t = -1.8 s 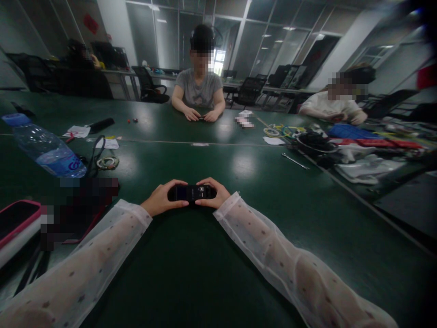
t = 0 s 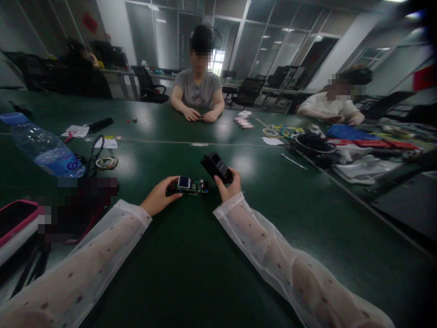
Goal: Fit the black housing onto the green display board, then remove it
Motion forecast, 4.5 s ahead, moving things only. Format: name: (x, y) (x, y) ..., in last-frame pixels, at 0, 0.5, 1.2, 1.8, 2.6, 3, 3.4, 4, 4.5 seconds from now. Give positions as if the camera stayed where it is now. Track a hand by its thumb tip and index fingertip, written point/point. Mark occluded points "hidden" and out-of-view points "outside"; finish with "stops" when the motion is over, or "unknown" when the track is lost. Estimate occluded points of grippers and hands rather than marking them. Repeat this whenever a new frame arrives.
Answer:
black plastic housing: (218, 169) (222, 173) (223, 174) (212, 169) (196, 177) (192, 183) (194, 184) (195, 182) (216, 168)
right hand: (217, 177)/(228, 168) (221, 179)/(231, 172) (219, 180)/(232, 171) (215, 178)/(224, 167) (204, 186)/(207, 171) (203, 190)/(201, 174) (200, 192)/(203, 172) (200, 192)/(204, 177) (216, 178)/(227, 168)

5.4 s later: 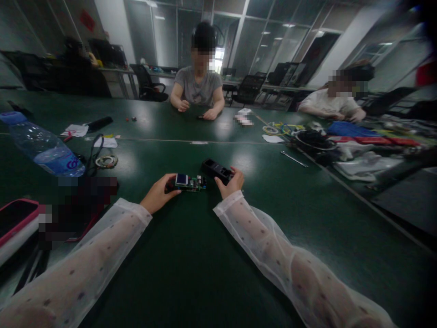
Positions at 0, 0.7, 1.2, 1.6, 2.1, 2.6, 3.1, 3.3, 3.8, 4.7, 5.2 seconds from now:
black plastic housing: (218, 171) (215, 167) (196, 174) (196, 174) (196, 174) (192, 177) (193, 182) (194, 182) (195, 180) (210, 174) (217, 172)
right hand: (217, 178)/(230, 168) (216, 175)/(226, 167) (202, 185)/(208, 170) (202, 185)/(209, 169) (204, 184)/(210, 169) (202, 187)/(206, 171) (199, 192)/(202, 173) stops

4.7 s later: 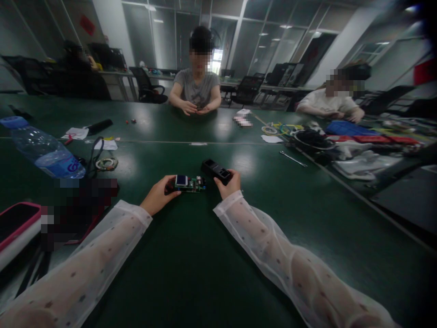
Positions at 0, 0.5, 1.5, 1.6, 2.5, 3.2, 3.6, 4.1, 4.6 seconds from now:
black plastic housing: (210, 175) (217, 173) (215, 167) (209, 167) (193, 178) (191, 179) (192, 181) stops

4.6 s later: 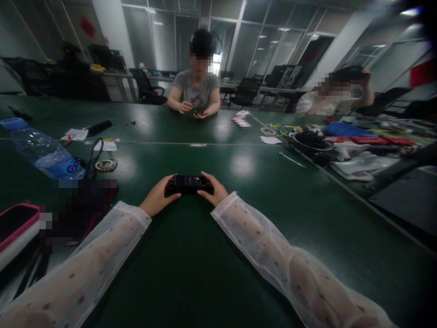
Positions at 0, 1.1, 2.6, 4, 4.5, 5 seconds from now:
black plastic housing: (193, 183) (193, 184) (210, 176) (194, 176) (193, 182) (193, 185)
right hand: (199, 192)/(201, 172) (198, 194)/(200, 178) (212, 181)/(222, 170) (202, 186)/(205, 169) (200, 190)/(201, 172) (197, 197)/(200, 175)

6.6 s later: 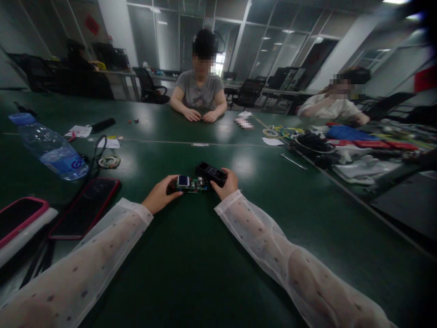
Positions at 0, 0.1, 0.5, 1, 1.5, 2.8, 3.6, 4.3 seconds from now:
black plastic housing: (212, 174) (211, 174) (210, 167) (195, 179) (193, 181) (193, 183) (193, 183) (210, 168)
right hand: (212, 182)/(221, 170) (212, 182)/(220, 171) (214, 178)/(225, 165) (203, 186)/(205, 169) (202, 187)/(202, 172) (200, 192)/(200, 175) (200, 193)/(200, 176) (210, 179)/(222, 166)

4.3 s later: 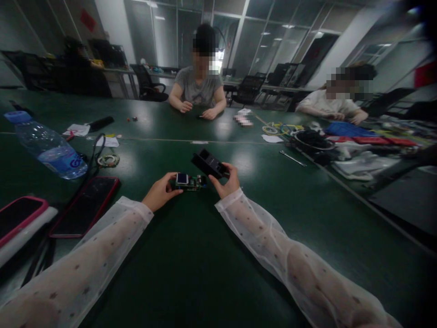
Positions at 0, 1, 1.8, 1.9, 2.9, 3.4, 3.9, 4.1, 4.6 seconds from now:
black plastic housing: (210, 165) (214, 168) (212, 167) (211, 165) (196, 173) (197, 172) (196, 177) (194, 181) (193, 182)
right hand: (210, 176)/(222, 164) (214, 176)/(224, 167) (212, 176)/(223, 167) (212, 175)/(223, 165) (204, 184)/(211, 168) (205, 183)/(213, 167) (202, 187)/(207, 171) (199, 190)/(203, 174) (198, 193)/(202, 172)

